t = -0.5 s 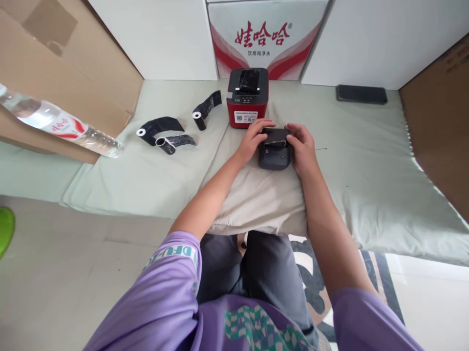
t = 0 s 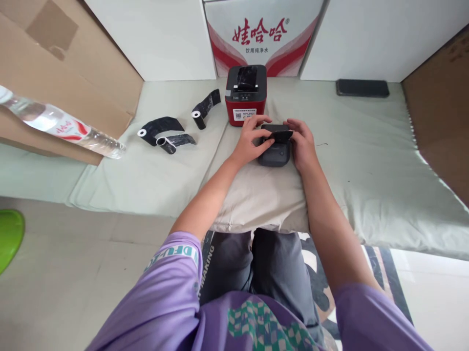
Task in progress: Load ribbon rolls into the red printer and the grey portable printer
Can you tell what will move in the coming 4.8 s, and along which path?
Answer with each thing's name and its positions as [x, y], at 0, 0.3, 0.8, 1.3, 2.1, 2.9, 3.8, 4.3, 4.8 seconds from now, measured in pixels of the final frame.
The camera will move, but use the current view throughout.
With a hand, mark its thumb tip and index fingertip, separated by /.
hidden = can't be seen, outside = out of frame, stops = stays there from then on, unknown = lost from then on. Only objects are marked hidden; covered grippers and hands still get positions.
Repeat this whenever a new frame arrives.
left hand: [276, 138]/[273, 141] [257, 119]/[270, 125] [273, 139]/[270, 140] [272, 139]/[268, 140] [270, 136]/[275, 121] [257, 137]/[265, 126] [254, 149]/[262, 141] [253, 147]/[263, 139] [249, 148]/[263, 142]
right hand: [286, 128]/[286, 122] [282, 130]/[285, 123] [284, 128]/[286, 123] [283, 130]/[286, 123] [279, 136]/[282, 121] [291, 125]/[290, 122] [294, 126]/[290, 123] stops

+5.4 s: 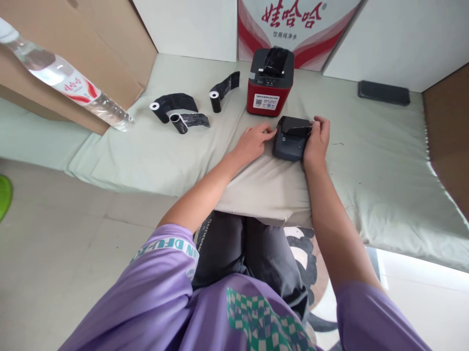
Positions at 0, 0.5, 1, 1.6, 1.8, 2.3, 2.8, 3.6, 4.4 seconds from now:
left hand: [260, 139]/[278, 135] [262, 134]/[275, 130] [264, 132]/[277, 130] [266, 133]/[276, 131] [268, 133]/[277, 132] [268, 135]/[283, 129] [281, 123]/[285, 122] [282, 131]/[284, 132] [288, 129]/[291, 126]
right hand: [317, 120]/[311, 118] [318, 119]/[311, 119] [315, 120]/[311, 118] [310, 122]/[308, 118] [301, 127]/[304, 120] [313, 110]/[305, 115] [307, 109]/[301, 113] [311, 109]/[302, 113] [314, 109]/[301, 116]

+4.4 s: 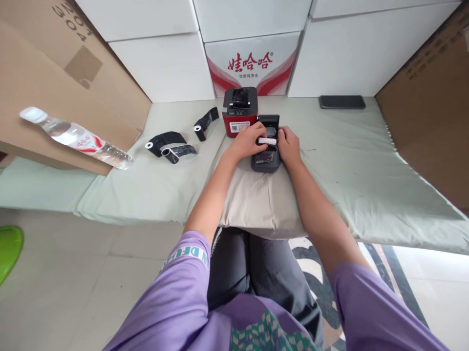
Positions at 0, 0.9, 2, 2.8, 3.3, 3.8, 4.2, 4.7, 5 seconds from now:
black ribbon roll with white core: [267, 141] [268, 142] [269, 143] [190, 123] [168, 126] [185, 119] [186, 123] stops
black ribbon roll with white core: [200, 132] [200, 132] [200, 132] [200, 132] [200, 132] [200, 132] [200, 132] [199, 113] [260, 111]
left hand: [263, 145]/[266, 142] [268, 142]/[273, 139] [271, 147]/[270, 144] [201, 105]/[193, 115] [197, 115]/[185, 115] [192, 123]/[182, 121] [185, 110]/[184, 111] [204, 112]/[189, 94] [260, 105]/[265, 95]

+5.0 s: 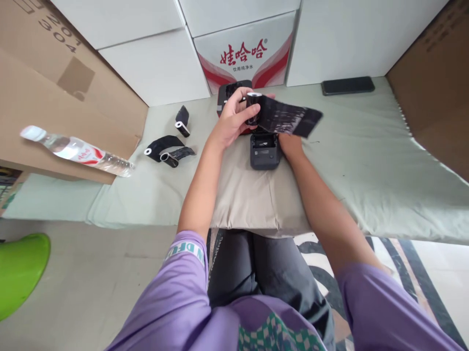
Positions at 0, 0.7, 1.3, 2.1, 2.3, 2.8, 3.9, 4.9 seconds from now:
black ribbon roll with white core: [254, 107] [267, 136] hidden hidden hidden hidden hidden hidden
left hand: [254, 101]/[259, 89] [269, 136]/[273, 132] unknown
right hand: [274, 120]/[270, 126] [277, 117]/[273, 130] [281, 113]/[273, 112] [265, 135]/[265, 126] [265, 137]/[265, 125] [266, 137]/[267, 127] [264, 137]/[264, 128] [267, 137]/[261, 132]

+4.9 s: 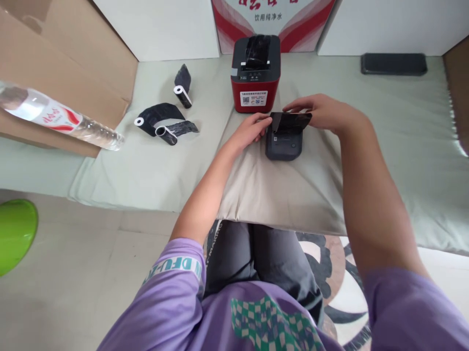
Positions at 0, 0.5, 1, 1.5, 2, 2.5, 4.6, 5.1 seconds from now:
left hand: [273, 117]/[273, 121] [278, 123]/[275, 120] [267, 129]/[273, 120] [269, 125]/[273, 118] [270, 126]/[273, 119] [269, 122]/[273, 119] [279, 130]/[284, 109] [275, 103]/[277, 108]
right hand: [289, 121]/[282, 114] [288, 128]/[280, 122] [294, 126]/[280, 117] [291, 123]/[276, 119] [303, 129]/[277, 117] [304, 126]/[278, 118] unknown

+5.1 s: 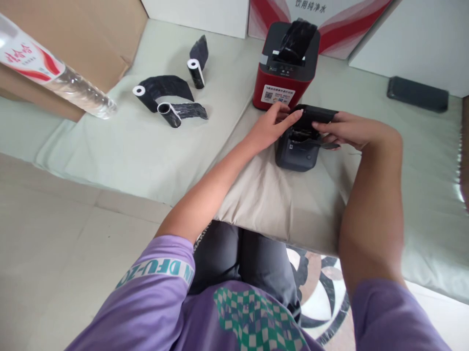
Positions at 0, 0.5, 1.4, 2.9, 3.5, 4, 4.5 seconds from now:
left hand: [303, 106]/[300, 112] [307, 143]/[295, 146] [309, 164]/[302, 141] [299, 131]/[301, 113] [301, 134]/[303, 116] [292, 133]/[299, 113] [282, 122]/[289, 106]
right hand: [306, 132]/[314, 130] [312, 131]/[327, 128] [324, 131]/[311, 119] [321, 148]/[307, 133] [312, 147]/[316, 137] [315, 145]/[313, 133] [273, 163]/[330, 127]

